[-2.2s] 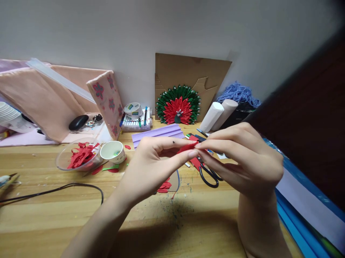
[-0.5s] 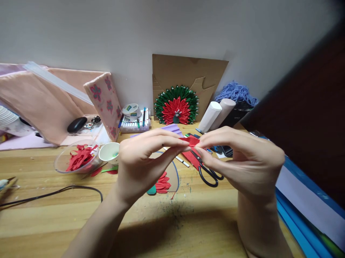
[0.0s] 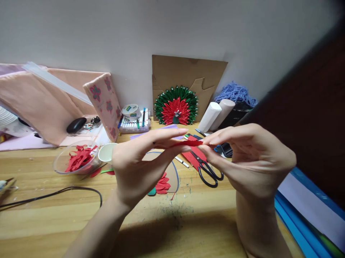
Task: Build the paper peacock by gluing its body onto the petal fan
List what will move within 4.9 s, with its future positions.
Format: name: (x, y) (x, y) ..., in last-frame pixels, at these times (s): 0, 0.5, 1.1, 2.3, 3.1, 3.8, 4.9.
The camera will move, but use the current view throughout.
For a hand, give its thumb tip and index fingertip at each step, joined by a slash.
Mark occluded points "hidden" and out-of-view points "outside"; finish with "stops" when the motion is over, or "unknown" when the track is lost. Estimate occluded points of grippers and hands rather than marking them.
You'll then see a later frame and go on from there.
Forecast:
small red paper petal: (193, 143) (188, 141) (190, 146) (192, 148) (195, 149) (189, 149) (183, 150)
left hand: (185, 150)/(186, 134) (187, 149)/(195, 133) (187, 147)/(188, 141) (184, 158)/(197, 148) (185, 156)/(198, 147) (190, 155)/(196, 148) (185, 155)/(196, 151)
right hand: (204, 146)/(211, 140) (200, 146)/(197, 143) (200, 160)/(194, 160) (200, 153)/(197, 148) (200, 151)/(200, 148) (198, 150)/(198, 150) (194, 154)/(189, 149)

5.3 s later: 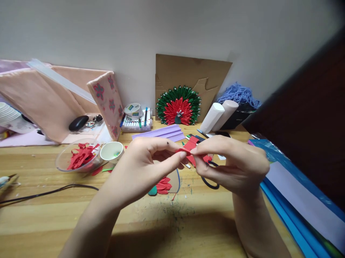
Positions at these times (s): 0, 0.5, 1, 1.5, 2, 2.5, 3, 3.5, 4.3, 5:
small red paper petal: (186, 151) (190, 153) (189, 151) (193, 150) (193, 150) (194, 150) (193, 149) (194, 148) (196, 149) (197, 147)
left hand: (187, 157)/(194, 158) (191, 152)/(193, 166) (189, 156)/(194, 157) (188, 158)/(199, 151) (187, 158)/(197, 150) (190, 158)/(197, 152) (191, 149)/(196, 150) (194, 157)/(203, 148) (188, 151)/(196, 149) (192, 152)/(198, 149)
right hand: (196, 154)/(192, 158) (195, 162)/(190, 161) (194, 158)/(193, 149) (196, 154)/(195, 148) (198, 152)/(197, 152) (199, 154)/(196, 154) (199, 146)/(201, 152) (197, 147)/(199, 154) (196, 148)/(196, 152) (201, 151)/(199, 147)

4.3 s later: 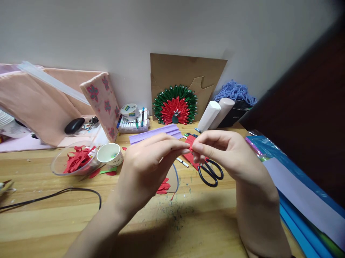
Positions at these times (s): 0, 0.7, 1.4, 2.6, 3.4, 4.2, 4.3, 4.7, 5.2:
small red paper petal: (191, 148) (191, 147) (188, 146) (182, 143) (177, 143) (180, 146) (180, 146) (182, 154) (182, 154)
left hand: (183, 151)/(191, 148) (186, 152)/(193, 149) (181, 150)/(183, 143) (181, 137)/(177, 145) (187, 146)/(179, 146) (189, 150)/(180, 154) (188, 151)/(180, 155) (187, 162)/(179, 166) (187, 163)/(179, 166)
right hand: (191, 147)/(191, 151) (196, 150)/(194, 147) (198, 147)/(196, 147) (188, 149)/(188, 146) (185, 149)/(188, 146) (188, 148)/(190, 152) (188, 148)/(189, 151) (184, 154)/(185, 157) (182, 154)/(184, 157)

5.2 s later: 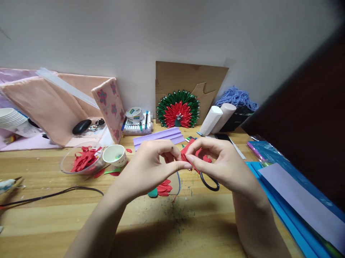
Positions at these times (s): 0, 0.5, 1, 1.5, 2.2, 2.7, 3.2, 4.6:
small red paper petal: (185, 156) (185, 153) (183, 148) (183, 145) stops
left hand: (189, 164)/(183, 168) (189, 160)/(182, 163) (190, 154)/(182, 155) (190, 150)/(181, 151) (191, 147)/(183, 149) (189, 149)/(184, 148) (187, 145)/(179, 148) (188, 152)/(179, 141)
right hand: (186, 156)/(187, 159) (187, 154)/(188, 157) (188, 153)/(188, 155) (189, 151)/(189, 153) (190, 150)/(190, 150) (189, 148)/(189, 148) (189, 148)/(191, 148) (188, 147)/(191, 151)

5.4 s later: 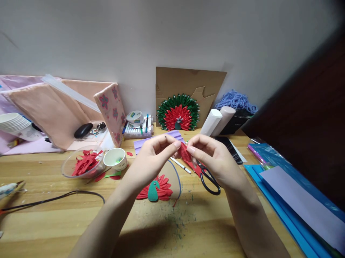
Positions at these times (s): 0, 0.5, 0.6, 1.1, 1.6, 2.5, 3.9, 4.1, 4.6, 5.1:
small red paper petal: (183, 148) (183, 146) (184, 146) (187, 147) (187, 146) (187, 143) (191, 147) (191, 149) (190, 146) (184, 146)
left hand: (184, 143)/(182, 150) (185, 145)/(183, 145) (185, 147)/(182, 141) (184, 151)/(185, 143) (184, 151)/(189, 146) (181, 150)/(189, 145) (179, 151)/(185, 147) (181, 151)/(187, 148) (178, 149)/(184, 145) (185, 151)/(183, 137)
right hand: (186, 147)/(189, 153) (185, 148)/(188, 145) (185, 149)/(189, 146) (192, 144)/(190, 142) (191, 149)/(191, 144) (191, 146)/(191, 144) (201, 146)/(204, 143) (194, 153)/(198, 148) (205, 144)/(206, 142) (191, 146)/(196, 143)

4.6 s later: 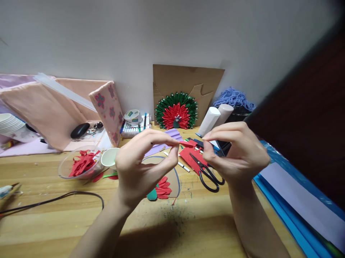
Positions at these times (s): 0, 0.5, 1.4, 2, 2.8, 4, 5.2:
small red paper petal: (188, 145) (182, 144) (183, 144) (179, 141) (181, 142) (173, 139) (177, 141)
left hand: (175, 148)/(181, 143) (183, 150)/(181, 135) (184, 144)/(181, 141) (179, 139)/(178, 135) (181, 141)/(179, 136) (169, 134)/(165, 129) (170, 144)/(176, 141)
right hand: (203, 142)/(204, 140) (189, 145)/(194, 141) (184, 149)/(186, 143) (184, 147)/(184, 140) (185, 144)/(184, 139) (184, 147)/(180, 144) (186, 145)/(185, 143)

